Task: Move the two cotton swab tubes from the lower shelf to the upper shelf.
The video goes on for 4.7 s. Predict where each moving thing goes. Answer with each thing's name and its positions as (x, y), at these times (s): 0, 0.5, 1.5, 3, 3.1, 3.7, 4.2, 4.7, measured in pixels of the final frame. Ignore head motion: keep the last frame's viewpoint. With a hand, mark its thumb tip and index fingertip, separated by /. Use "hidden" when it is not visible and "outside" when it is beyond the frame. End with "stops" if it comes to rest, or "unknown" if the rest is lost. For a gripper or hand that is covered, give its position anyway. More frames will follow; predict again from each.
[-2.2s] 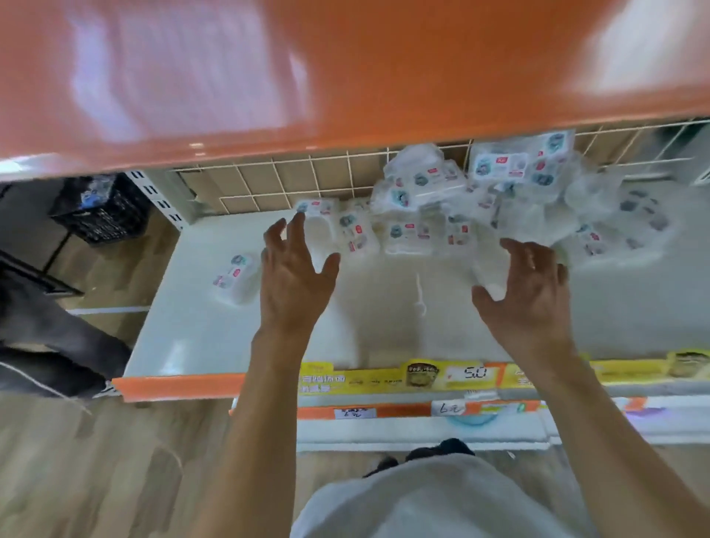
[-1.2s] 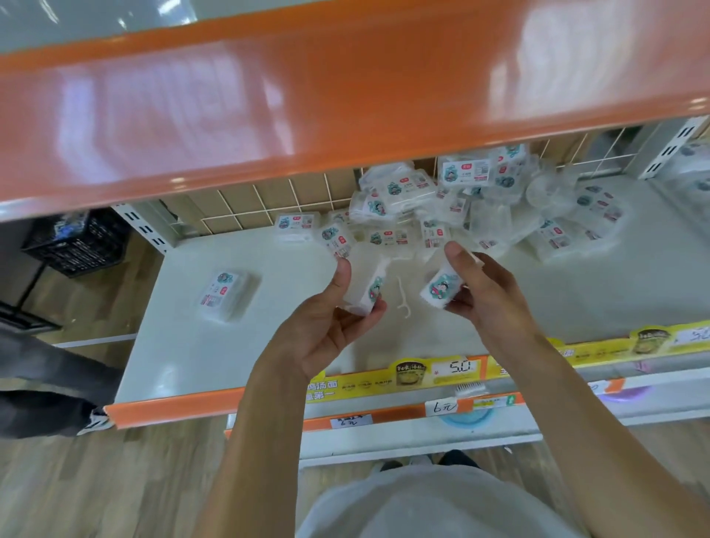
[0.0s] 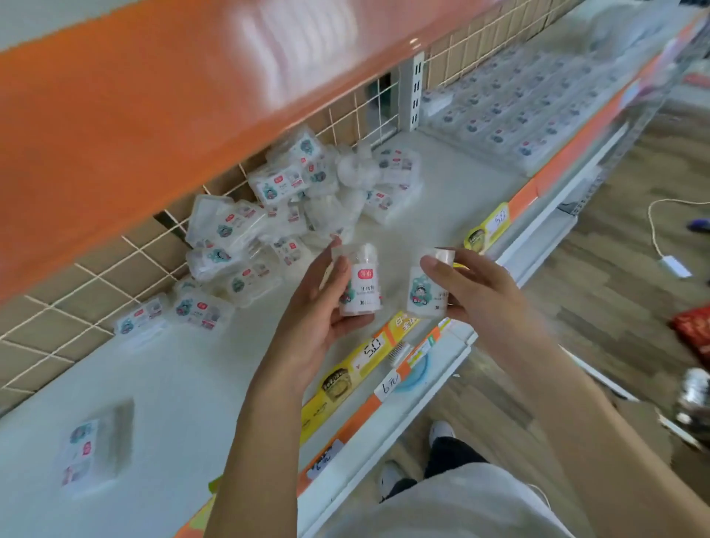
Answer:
clear cotton swab tube: (359, 281) (509, 239) (708, 94) outside outside outside outside outside
clear cotton swab tube: (429, 282) (581, 246) outside outside outside outside outside outside
left hand: (348, 263)/(350, 244) (507, 220)/(507, 212) (709, 78)/(688, 77) outside outside outside (635, 7)/outside outside/(611, 8)
right hand: (427, 262)/(424, 258) (594, 225)/(593, 215) outside outside outside outside outside outside

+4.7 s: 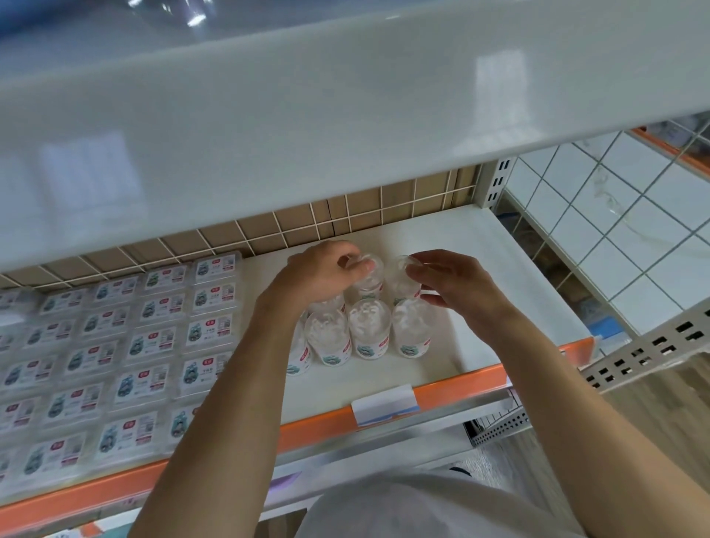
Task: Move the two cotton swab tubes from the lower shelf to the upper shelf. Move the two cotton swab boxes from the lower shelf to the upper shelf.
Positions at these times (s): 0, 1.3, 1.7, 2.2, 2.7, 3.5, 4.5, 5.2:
clear cotton swab tube: (367, 275) (364, 289) (364, 289) (364, 289) (364, 289) hidden hidden hidden
left hand: (376, 261)/(360, 270) (344, 266)/(340, 267) (315, 271)/(313, 263) (250, 351)/(237, 326) outside/(5, 517) outside outside outside
right hand: (409, 267)/(406, 261) (407, 273)/(399, 265) (409, 261)/(411, 255) (327, 327)/(328, 288) (62, 537)/(64, 449) outside outside outside

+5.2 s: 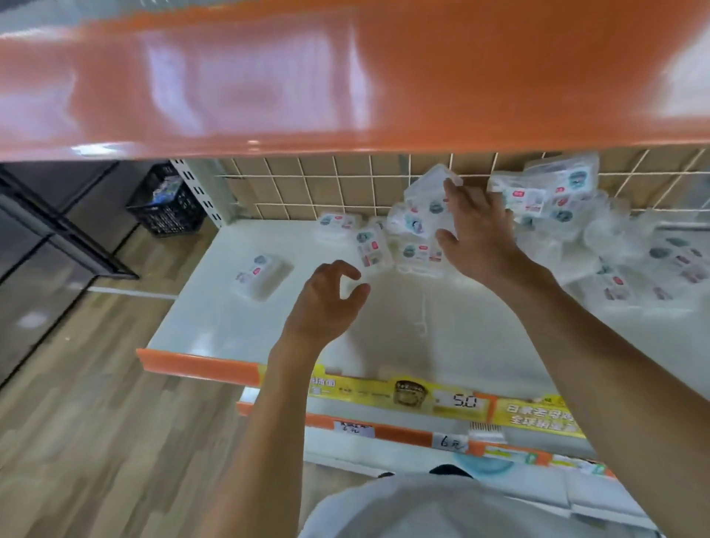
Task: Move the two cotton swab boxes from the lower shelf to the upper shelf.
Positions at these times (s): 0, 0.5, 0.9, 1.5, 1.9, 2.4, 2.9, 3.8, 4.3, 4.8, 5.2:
clear flat cotton swab box: (373, 249) (369, 245) (359, 267) (360, 310) (408, 297) (576, 356) outside outside outside outside outside
clear flat cotton swab box: (439, 209) (433, 256) (444, 282) (460, 294) (522, 321) outside outside outside outside outside outside
left hand: (365, 285)/(358, 275) (381, 258)/(354, 218) (386, 282)/(348, 254) (349, 301)/(353, 276) (395, 294)/(396, 271) (560, 349)/(560, 324) outside outside outside outside outside
right hand: (437, 229)/(452, 181) (415, 291)/(448, 237) (422, 294)/(447, 264) (472, 299)/(482, 278) (541, 334)/(555, 308) outside outside outside outside outside outside

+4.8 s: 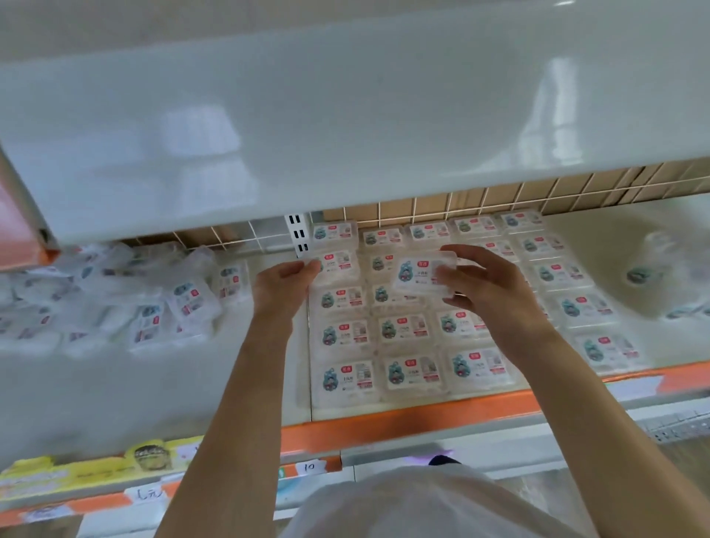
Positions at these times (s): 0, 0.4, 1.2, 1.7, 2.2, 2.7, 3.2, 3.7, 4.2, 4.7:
clear flat cotton swab box: (424, 273) (422, 264) (387, 228) stops
left hand: (318, 263)/(311, 261) (321, 258)/(317, 258) (298, 270)/(290, 264) (319, 278)/(317, 264) (295, 311)/(285, 302) (195, 411)/(180, 395) outside outside outside outside
right hand: (437, 271)/(439, 251) (432, 260)/(440, 244) (395, 216)/(406, 218) (394, 224)/(403, 220) (372, 271)/(372, 260) (265, 383)/(262, 345) outside/(29, 493) outside outside outside

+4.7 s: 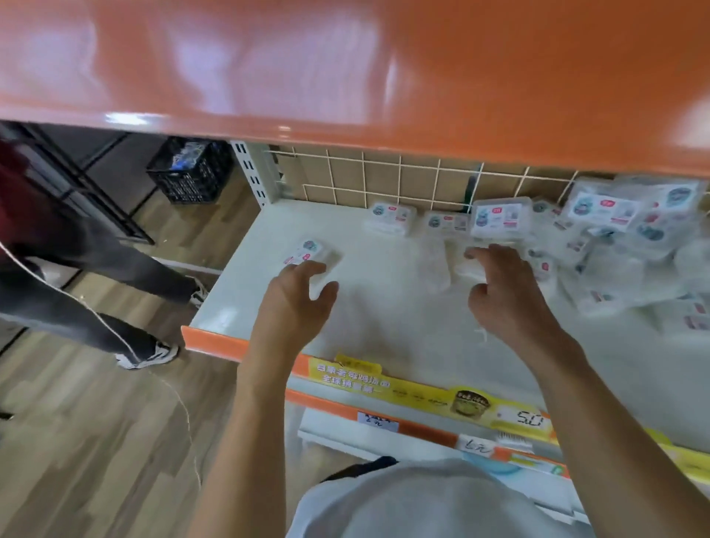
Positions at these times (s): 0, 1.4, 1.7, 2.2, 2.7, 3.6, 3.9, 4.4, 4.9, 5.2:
clear flat cotton swab box: (307, 256) (354, 268) (413, 280) (579, 359) outside outside outside outside outside outside
clear flat cotton swab box: (473, 262) (480, 285) (514, 310) outside outside outside outside outside outside outside
left hand: (333, 284)/(323, 267) (339, 255)/(343, 240) (392, 273)/(395, 259) (561, 345)/(575, 318) outside outside outside outside outside outside
right hand: (484, 294)/(470, 257) (476, 289)/(493, 268) (528, 319)/(547, 302) outside outside outside outside outside outside outside

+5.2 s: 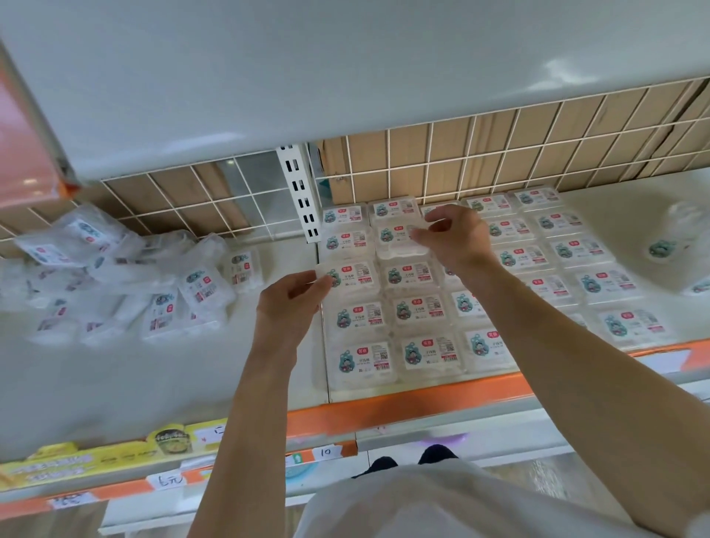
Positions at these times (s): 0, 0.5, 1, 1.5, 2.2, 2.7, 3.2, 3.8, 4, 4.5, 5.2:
clear flat cotton swab box: (162, 314) (162, 314) (162, 314) (162, 314) (162, 314) (162, 314) (163, 329) (177, 325) (177, 329) (143, 369) (165, 369)
clear flat cotton swab box: (205, 287) (205, 287) (205, 287) (205, 287) (205, 287) (205, 287) (208, 291) (213, 327) (212, 329) (211, 355) (254, 352)
left hand: (329, 276)/(327, 271) (331, 269)/(330, 267) (326, 266)/(325, 265) (292, 327)/(284, 317) (179, 396)/(169, 378) (171, 357)/(155, 311) (146, 367)/(153, 337) (154, 336)/(156, 302) (158, 337)/(149, 307) (101, 367)/(93, 355) (115, 381)/(123, 349)
right hand: (410, 229)/(424, 216) (426, 249)/(427, 232) (403, 295)/(403, 272) (381, 338)/(382, 294) (245, 392)/(241, 348) (176, 346)/(195, 290) (175, 315)/(219, 279) (206, 339)/(214, 310) (200, 334)/(212, 311) (201, 354)/(220, 330) (247, 357)/(269, 329)

